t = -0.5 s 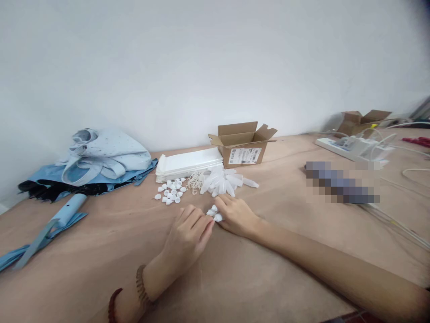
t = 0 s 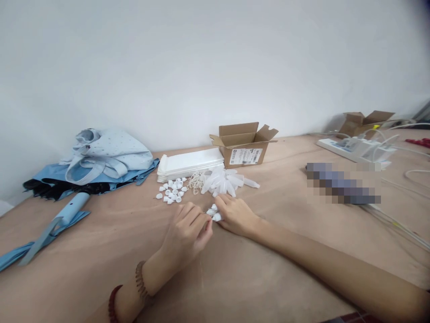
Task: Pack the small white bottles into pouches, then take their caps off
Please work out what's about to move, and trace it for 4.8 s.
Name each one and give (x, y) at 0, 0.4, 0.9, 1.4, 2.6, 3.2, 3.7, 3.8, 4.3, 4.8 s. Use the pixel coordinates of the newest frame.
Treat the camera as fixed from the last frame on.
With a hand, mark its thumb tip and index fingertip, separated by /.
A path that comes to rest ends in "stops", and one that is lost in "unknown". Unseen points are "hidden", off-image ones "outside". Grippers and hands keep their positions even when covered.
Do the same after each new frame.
left hand: (208, 221)/(209, 227) (206, 220)/(208, 227) (198, 213)/(200, 220) (201, 216)/(208, 207) (206, 219)/(209, 223) (209, 219)/(208, 226) (210, 218)/(210, 218) (211, 219)/(210, 218) (209, 215)/(206, 226) (210, 218)/(210, 215)
right hand: (220, 215)/(217, 209) (220, 215)/(216, 210) (219, 215)/(217, 207) (217, 217)/(216, 210) (213, 223)/(216, 218) (213, 223)/(215, 219) (213, 221)/(215, 218) stops

